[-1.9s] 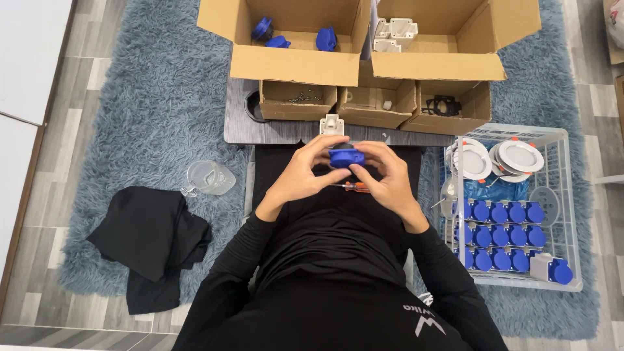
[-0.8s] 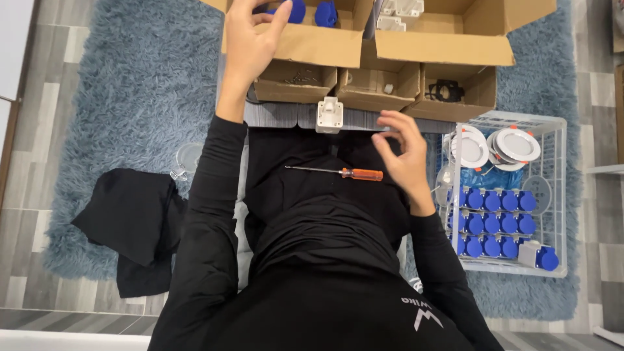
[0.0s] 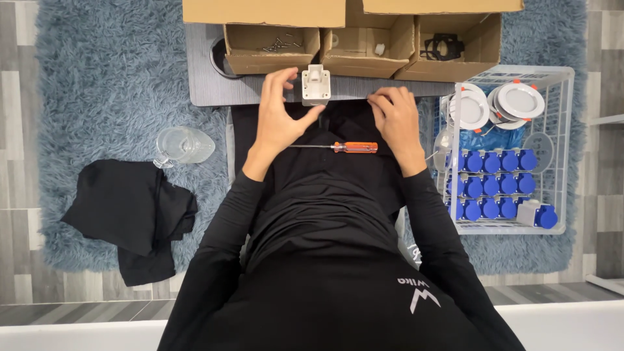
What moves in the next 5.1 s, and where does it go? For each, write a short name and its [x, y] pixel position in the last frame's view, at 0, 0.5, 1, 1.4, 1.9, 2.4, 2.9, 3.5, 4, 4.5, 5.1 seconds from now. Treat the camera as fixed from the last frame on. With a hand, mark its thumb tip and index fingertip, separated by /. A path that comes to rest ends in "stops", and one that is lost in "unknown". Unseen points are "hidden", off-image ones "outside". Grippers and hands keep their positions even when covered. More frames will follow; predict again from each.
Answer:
white plastic socket housing: [316, 85] [317, 91] [318, 97] [318, 100] stops
left hand: [322, 104]/[296, 68] [330, 109]/[314, 68] [331, 111]/[319, 79] [332, 110]/[318, 82] [332, 111]/[318, 82] [334, 109]/[319, 80] [335, 108]/[319, 82] stops
right hand: [368, 98]/[368, 97] [333, 90]/[331, 87] [324, 87]/[320, 84] [323, 86]/[320, 85] [325, 87]/[321, 85] [323, 87]/[318, 84] [322, 86]/[317, 85] stops

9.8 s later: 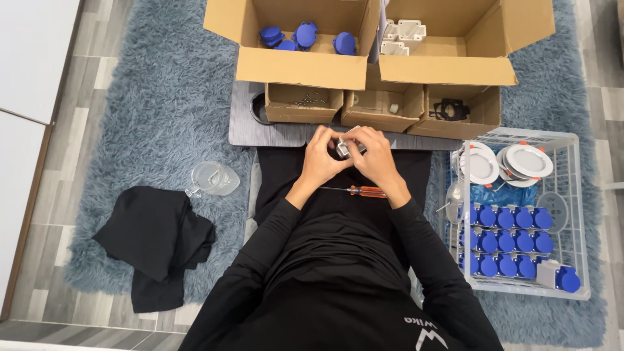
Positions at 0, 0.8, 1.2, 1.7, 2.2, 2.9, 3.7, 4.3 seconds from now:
left hand: [359, 157]/[343, 137] [359, 157]/[342, 139] [357, 158]/[343, 138] [359, 159]/[343, 139] [357, 164]/[347, 132] [360, 165]/[350, 132] [362, 168]/[350, 135] [363, 170]/[353, 137]

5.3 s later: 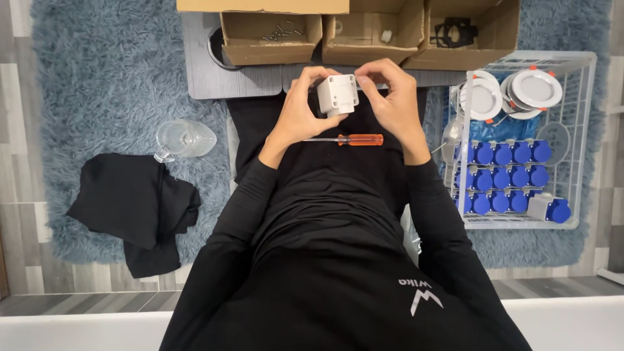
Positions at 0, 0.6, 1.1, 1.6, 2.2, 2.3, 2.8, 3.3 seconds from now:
left hand: [342, 117]/[330, 75] [339, 114]/[336, 73] [339, 114]/[335, 72] [326, 93]/[327, 78] [337, 129]/[341, 101] [336, 128]/[341, 106] [333, 114]/[331, 81] [338, 122]/[337, 81]
right hand: [361, 80]/[358, 75] [359, 81]/[356, 77] [349, 80]/[344, 77] [355, 82]/[349, 80] [363, 91]/[348, 73] [350, 105]/[345, 74] [340, 122]/[346, 74] [347, 112]/[348, 69]

